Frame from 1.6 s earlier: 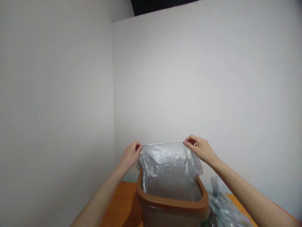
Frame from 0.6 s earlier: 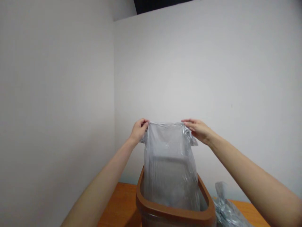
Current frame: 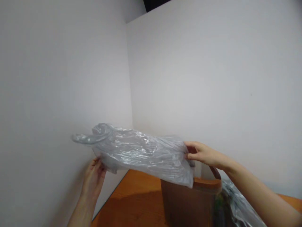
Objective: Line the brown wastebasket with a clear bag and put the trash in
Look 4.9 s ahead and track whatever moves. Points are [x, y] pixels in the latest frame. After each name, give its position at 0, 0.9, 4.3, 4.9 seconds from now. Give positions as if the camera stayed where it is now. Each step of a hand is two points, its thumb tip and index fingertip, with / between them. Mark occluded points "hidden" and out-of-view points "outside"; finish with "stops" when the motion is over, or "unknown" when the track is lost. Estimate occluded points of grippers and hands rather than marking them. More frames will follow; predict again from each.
empty clear plastic bag: [142, 153] [112, 176] [115, 152] [115, 152]
clear bag filled with trash: [234, 208] [234, 208] [202, 200] [203, 163]
brown wastebasket: [190, 195] [190, 195] [190, 195] [153, 158]
left hand: [104, 159]/[103, 157] [132, 181]/[134, 165] [133, 156]/[132, 141] [144, 158]/[141, 152]

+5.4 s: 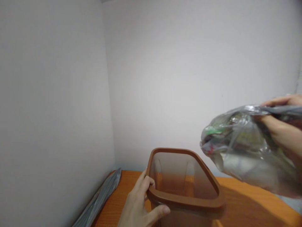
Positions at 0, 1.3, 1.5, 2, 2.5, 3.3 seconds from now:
clear bag filled with trash: [250, 150] [183, 183] [185, 184] [184, 181] [180, 183] [180, 179]
brown wastebasket: [183, 199] [191, 209] stops
left hand: [169, 208]/[157, 192] [170, 165]/[169, 165] [171, 168]/[169, 169] [162, 166]/[161, 168] [167, 167]/[169, 163] [164, 158]/[166, 157]
right hand: [254, 112]/[257, 112] [184, 173]/[177, 158] [188, 170]/[190, 166] [197, 167]/[202, 172] [185, 172]/[184, 175] [187, 178]/[187, 166]

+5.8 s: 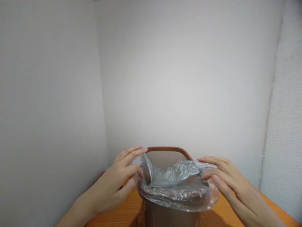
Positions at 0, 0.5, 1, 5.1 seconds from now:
clear bag filled with trash: [175, 184] [169, 173] [166, 170] [166, 169]
left hand: [131, 176]/[142, 183] [150, 144]/[149, 142] [142, 161]/[140, 170] unknown
right hand: [212, 181]/[202, 180] [189, 149]/[185, 149] [194, 172]/[190, 172] [185, 142]/[185, 146]

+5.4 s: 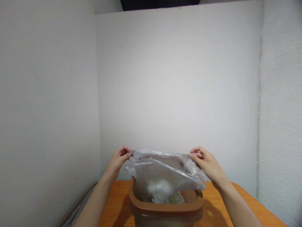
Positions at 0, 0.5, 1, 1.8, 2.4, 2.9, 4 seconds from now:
clear bag filled with trash: [163, 179] [165, 180] [166, 181] [168, 179] [164, 180] [164, 186] [163, 187]
left hand: [134, 153]/[130, 153] [122, 157]/[130, 160] [120, 168]/[123, 166] unknown
right hand: [189, 152]/[190, 154] [203, 166]/[198, 181] [222, 177]/[210, 174] [204, 166]/[192, 158] [175, 139]/[181, 148] [159, 155]/[158, 168] [164, 162]/[161, 168]

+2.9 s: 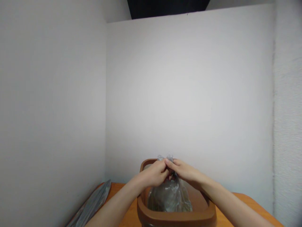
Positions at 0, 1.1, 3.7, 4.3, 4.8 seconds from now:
empty clear plastic bag: [91, 205] [91, 205] [91, 205] outside [99, 174]
clear bag filled with trash: [170, 194] [169, 195] hidden [251, 209] [251, 209]
left hand: [173, 173]/[172, 176] [166, 156]/[166, 169] [124, 181]/[126, 176] outside [104, 165]/[114, 166]
right hand: [165, 161]/[164, 175] [170, 169]/[167, 174] unknown

